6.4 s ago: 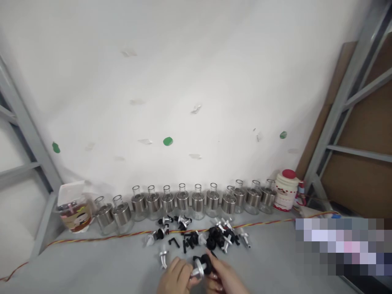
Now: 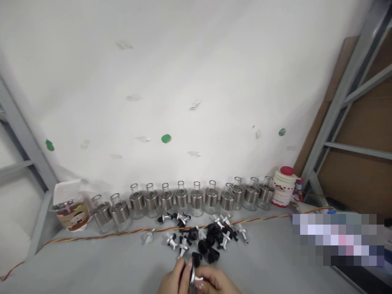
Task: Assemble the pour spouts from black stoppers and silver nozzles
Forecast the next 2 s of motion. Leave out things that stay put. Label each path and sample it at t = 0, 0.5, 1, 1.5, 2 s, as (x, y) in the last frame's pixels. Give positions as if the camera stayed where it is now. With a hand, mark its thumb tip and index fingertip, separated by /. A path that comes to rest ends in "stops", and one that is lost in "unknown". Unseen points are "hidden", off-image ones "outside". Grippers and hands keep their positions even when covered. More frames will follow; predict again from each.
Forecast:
silver nozzle: (195, 278) (195, 268) (196, 275) (194, 268) (199, 243)
black stopper: hidden (190, 265) (190, 270) (172, 244) (164, 243)
right hand: (195, 282)/(195, 291) (199, 274)/(192, 278) (197, 275)/outside (197, 269)/(199, 286) (201, 255)/(198, 247)

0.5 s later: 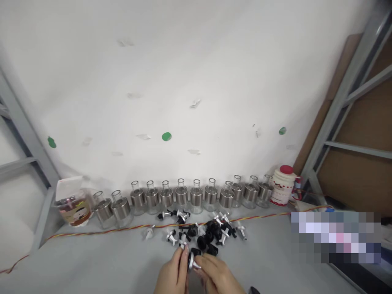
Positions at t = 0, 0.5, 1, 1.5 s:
silver nozzle: (194, 262) (195, 269) (193, 262) (198, 239)
black stopper: (189, 260) (189, 265) (172, 240) (164, 239)
left hand: (184, 253)/(190, 255) (183, 254)/(187, 258) (168, 240)/(174, 238) (160, 225)/(162, 216)
right hand: (198, 268)/(191, 272) (196, 268)/(200, 291) (195, 264)/(197, 280) (200, 251)/(197, 243)

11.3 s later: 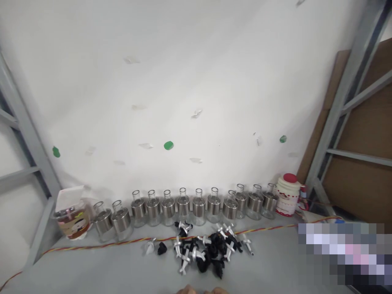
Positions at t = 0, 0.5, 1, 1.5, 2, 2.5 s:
black stopper: hidden hidden (157, 248) (165, 246) stops
silver nozzle: (183, 226) (183, 226) (183, 226) (183, 226) (181, 229) (138, 258)

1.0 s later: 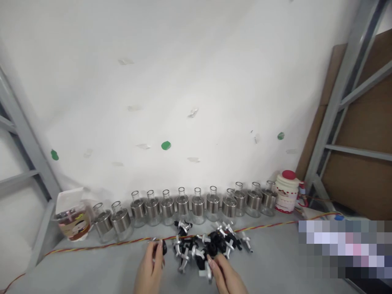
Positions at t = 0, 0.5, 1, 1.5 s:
black stopper: (156, 248) (164, 246) stops
silver nozzle: (182, 226) (182, 226) (181, 228) (137, 259)
left hand: (161, 245)/(164, 249) (166, 248)/(167, 239) (176, 229)/(184, 224) (138, 257)/(136, 247)

